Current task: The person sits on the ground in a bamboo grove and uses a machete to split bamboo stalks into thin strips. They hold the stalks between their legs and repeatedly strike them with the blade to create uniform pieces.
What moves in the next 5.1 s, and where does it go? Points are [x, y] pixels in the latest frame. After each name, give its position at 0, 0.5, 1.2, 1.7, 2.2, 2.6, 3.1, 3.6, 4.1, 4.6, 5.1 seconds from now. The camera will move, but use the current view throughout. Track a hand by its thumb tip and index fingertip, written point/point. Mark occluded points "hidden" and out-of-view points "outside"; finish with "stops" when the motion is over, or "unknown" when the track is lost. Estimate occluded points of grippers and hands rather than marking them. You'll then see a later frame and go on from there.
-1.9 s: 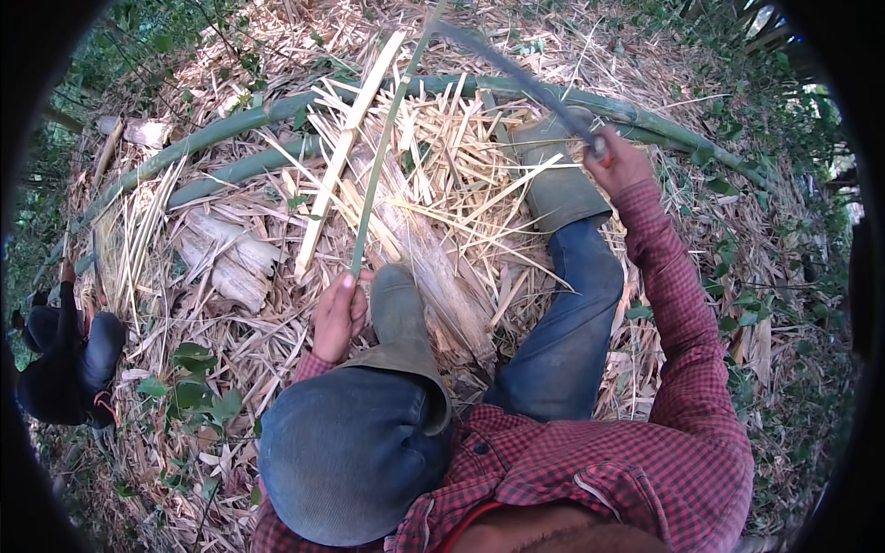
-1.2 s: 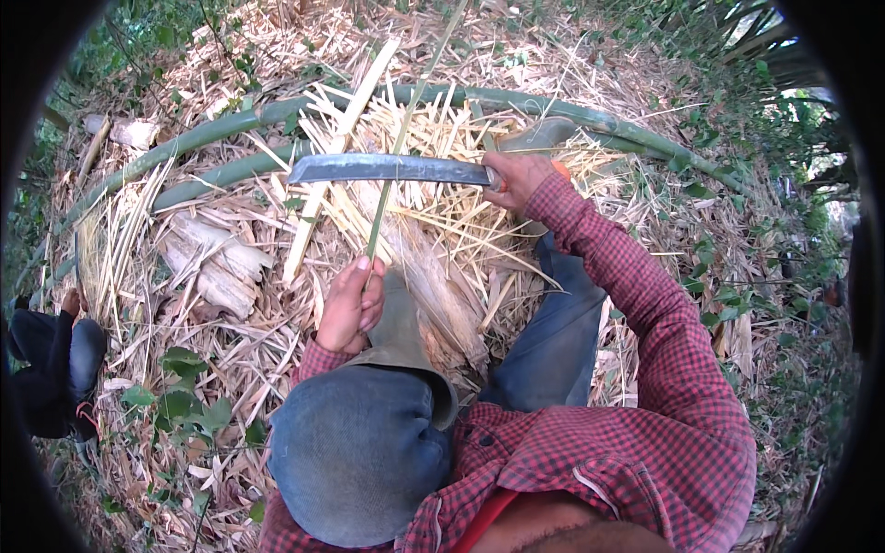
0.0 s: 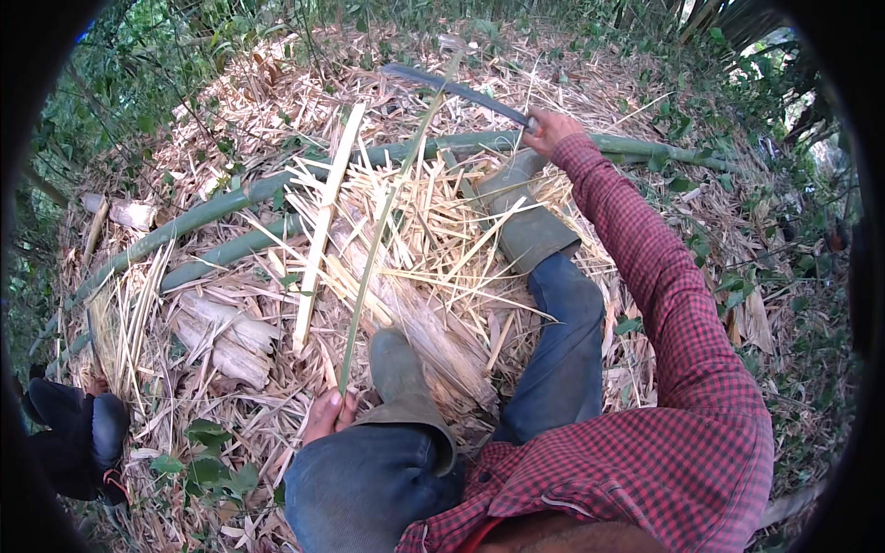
machete with orange handle: [481, 100] [550, 67] [413, 316] [404, 198] [392, 215] [415, 156] [472, 78] [425, 170] [398, 178] [417, 160] [511, 166]
long thin bamboo strip: [387, 207] [368, 197] [359, 247] [348, 238] [342, 253] [356, 238] [363, 213] [330, 228] [358, 252] [368, 241] [243, 229]
left hand: [337, 393]/[352, 406] [322, 402]/[344, 412] [349, 355]/[367, 360] [341, 374]/[355, 377] [339, 382]/[353, 383] [346, 386]/[360, 388] [337, 418]/[350, 412] [330, 363]/[346, 362] [343, 389]/[360, 392] [344, 405]/[353, 404] [310, 367]/[319, 359]
right hand: [525, 139]/[529, 120] [557, 111]/[570, 119] [465, 312]/[464, 295] [453, 212]/[454, 194] [446, 223]/[447, 202] [457, 181]/[462, 165] [488, 111]/[499, 99] [457, 231]/[463, 221] [455, 202]/[456, 183] [478, 180]/[474, 160] [496, 203]/[497, 203]

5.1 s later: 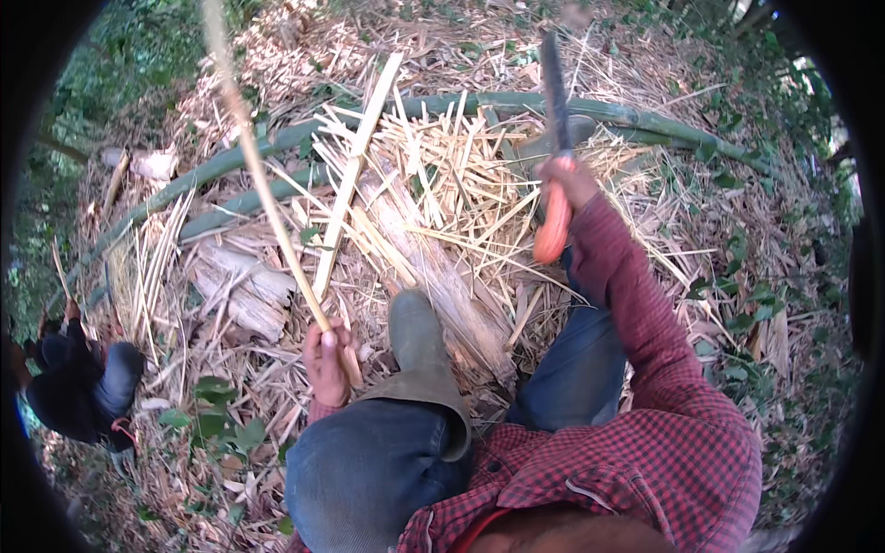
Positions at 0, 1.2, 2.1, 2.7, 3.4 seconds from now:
machete with orange handle: [559, 131] [477, 268] [471, 250] [468, 258] [396, 316]
long thin bamboo strip: [263, 187] [328, 300] [252, 229] [217, 273] [256, 381]
left hand: [329, 332]/[339, 324] [108, 327]/[119, 294] unknown
right hand: [539, 169]/[540, 170] [478, 316]/[490, 288] [486, 304]/[495, 282] [475, 302]/[487, 284] [414, 345]/[423, 340]

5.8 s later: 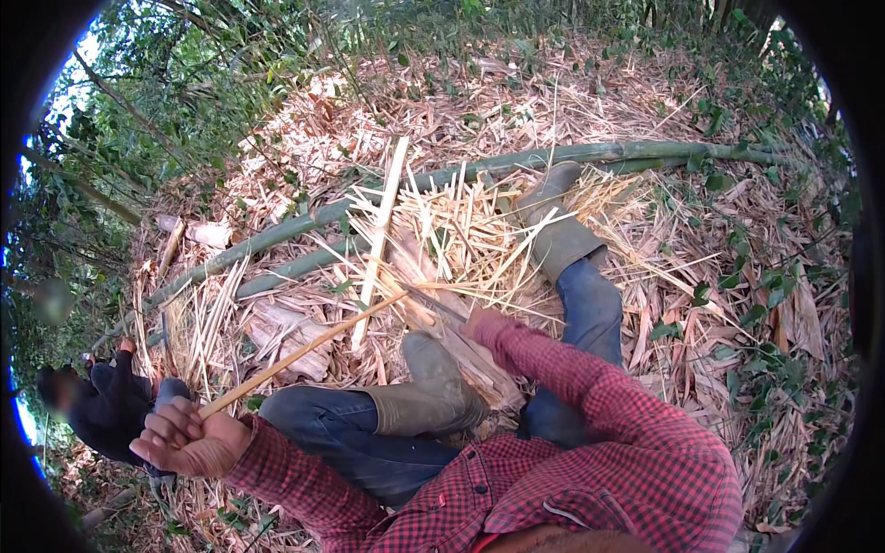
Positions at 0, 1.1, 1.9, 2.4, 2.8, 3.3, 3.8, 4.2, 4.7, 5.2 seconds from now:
machete with orange handle: [445, 311] [464, 320] [505, 273] [517, 265] [505, 273] [502, 290] [502, 324] [450, 320] [398, 336] [393, 335]
long thin bamboo strip: [293, 357] [250, 329] [256, 355] [279, 348] [283, 340] [272, 343] [260, 347] [247, 328] [260, 328] [255, 330]
right hand: [460, 327]/[476, 315] [467, 330]/[479, 340] [496, 274]/[507, 295] [502, 269]/[518, 289] [497, 273]/[510, 290] [495, 294]/[507, 311] [496, 347]/[505, 358] [481, 364]/[490, 355] [423, 363]/[435, 356] [429, 352]/[442, 346]

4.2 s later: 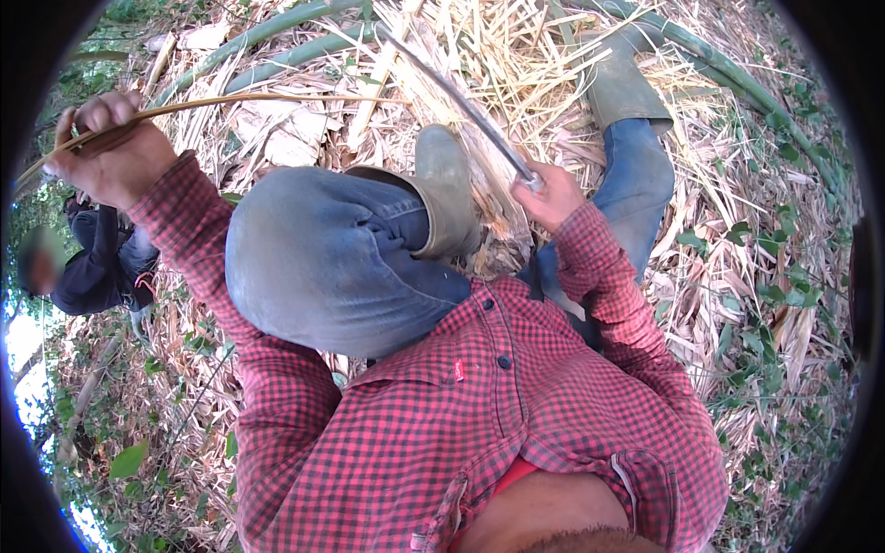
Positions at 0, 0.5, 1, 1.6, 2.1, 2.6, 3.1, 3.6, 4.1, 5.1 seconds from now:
machete with orange handle: [481, 122] [411, 125] [405, 127] [447, 118] [446, 126] [522, 106] [483, 55] [498, 25] [470, 79] [486, 46]
long thin bamboo strip: [207, 101] [224, 99] [229, 110] [226, 133] [239, 136] [233, 122] [443, 9] [440, 34] [446, 33] [439, 56]
left hand: [38, 188]/[74, 125] [51, 190]/[94, 152] [57, 196]/[86, 172] [93, 205]/[108, 172] [228, 150]/[263, 135] [161, 116]/[178, 96] [409, 70]/[423, 87] [405, 110]/[414, 128] [403, 109]/[409, 122] [397, 137]/[405, 156]
right hand: [506, 184]/[517, 177] [436, 164]/[451, 159] [444, 154]/[460, 152] [466, 135]/[496, 126] [465, 147]/[490, 141] [535, 137]/[554, 149] [538, 104]/[551, 85] [559, 61]/[567, 48] [527, 103]/[532, 82] [546, 79]/[553, 69]

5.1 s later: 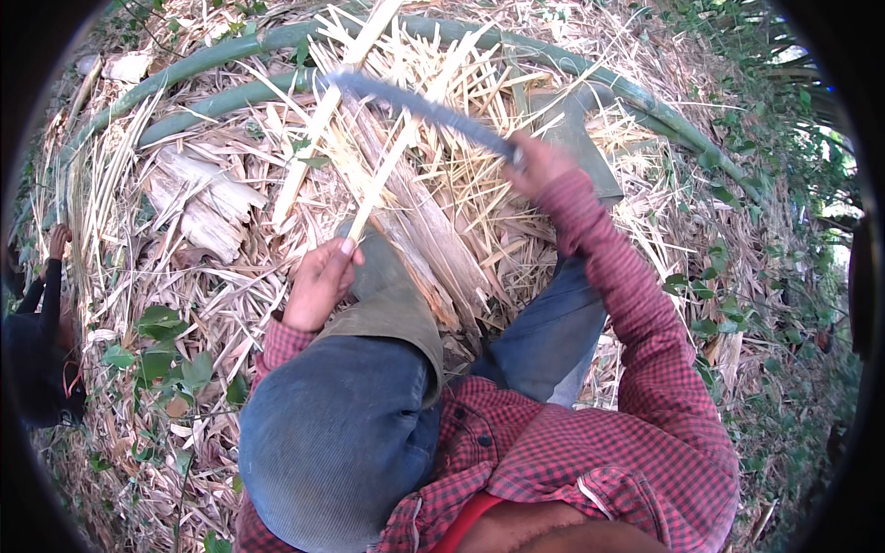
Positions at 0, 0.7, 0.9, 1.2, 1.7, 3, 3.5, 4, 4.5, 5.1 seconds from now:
machete with orange handle: [449, 119] [480, 114] [440, 169] [511, 93] [520, 113] [439, 210] [455, 200] [485, 168] [616, 145] [668, 146]
long thin bamboo strip: [404, 138] [412, 125] [417, 124] [406, 129] [414, 125] [338, 219] [350, 219] [353, 217] [306, 153] [97, 227]
left hand: [352, 243]/[361, 264] [343, 233]/[352, 248] [354, 232]/[361, 250] [341, 253]/[351, 269] [351, 215]/[351, 220] [308, 267]/[295, 272] [309, 279]/[299, 275] [274, 307]/[267, 301] [278, 302]/[273, 293] [234, 197]/[243, 185]
right hand: [513, 165]/[519, 152] [525, 170]/[533, 158] [499, 195]/[506, 176] [543, 146]/[549, 133] [529, 168]/[539, 159] [492, 242]/[499, 224] [498, 248]/[505, 230] [536, 212]/[543, 195] [621, 192]/[630, 195] [635, 191]/[645, 188]

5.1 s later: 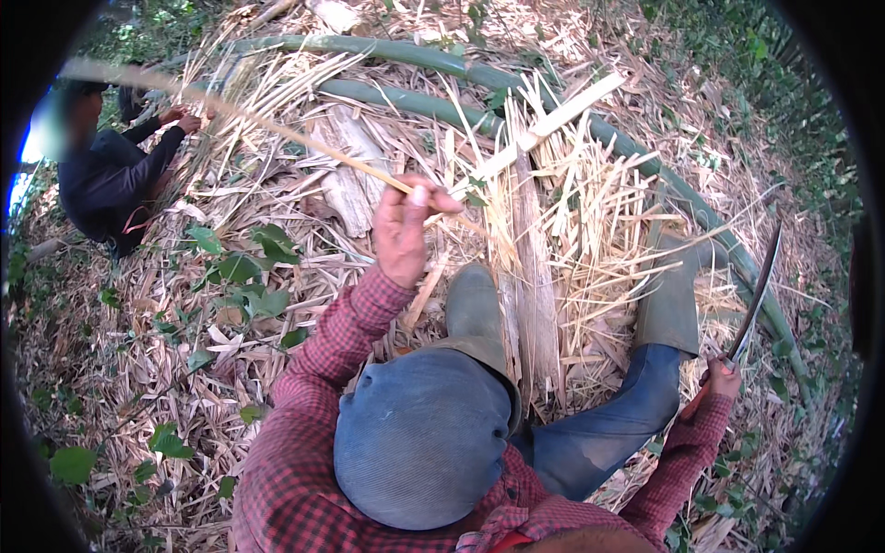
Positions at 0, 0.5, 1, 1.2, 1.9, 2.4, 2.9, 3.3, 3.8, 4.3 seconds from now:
machete with orange handle: [748, 321] [549, 211] [627, 258] [659, 280] [557, 284] [629, 251] [588, 263] [626, 229] [617, 230] [614, 223]
long thin bamboo strip: [283, 131] [369, 206] [434, 265] [488, 291] [560, 218] [572, 232] [571, 236] [563, 235] [555, 237] [539, 224]
left hand: [417, 195]/[427, 190] [503, 269]/[517, 262] [478, 259]/[470, 236] [468, 289]/[452, 285] [483, 269]/[477, 285] [484, 285]/[481, 305] [477, 295]/[473, 316] [475, 301]/[471, 320] [469, 303]/[462, 322] [466, 291]/[465, 309]
right hand: [705, 352]/[714, 352] [551, 296]/[568, 290] [615, 332]/[630, 326] [641, 320]/[656, 308] [573, 319]/[583, 306] [639, 302]/[645, 287] [628, 295]/[632, 277] [633, 282]/[636, 271] [638, 281]/[645, 268] [635, 289]/[646, 278]

